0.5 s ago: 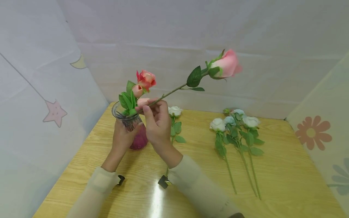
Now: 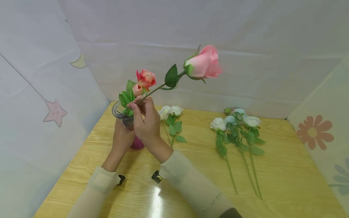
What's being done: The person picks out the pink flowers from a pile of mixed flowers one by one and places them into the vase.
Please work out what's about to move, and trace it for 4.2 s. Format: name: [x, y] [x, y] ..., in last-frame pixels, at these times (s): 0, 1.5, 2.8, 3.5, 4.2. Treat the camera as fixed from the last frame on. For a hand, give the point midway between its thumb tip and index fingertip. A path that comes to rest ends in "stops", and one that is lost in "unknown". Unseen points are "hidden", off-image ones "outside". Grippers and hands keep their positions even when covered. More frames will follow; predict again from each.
pink rose with green stem: [191, 68] [152, 71] [155, 87] [147, 104] [144, 107]
right hand: [136, 102] [128, 106] [126, 106] stops

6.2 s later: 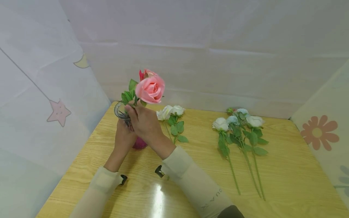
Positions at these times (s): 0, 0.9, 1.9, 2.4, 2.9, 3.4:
pink rose with green stem: [147, 92] [133, 105] [124, 112] [115, 108] stops
right hand: [131, 109] [133, 111] [133, 115] [136, 116] [140, 120] [154, 126]

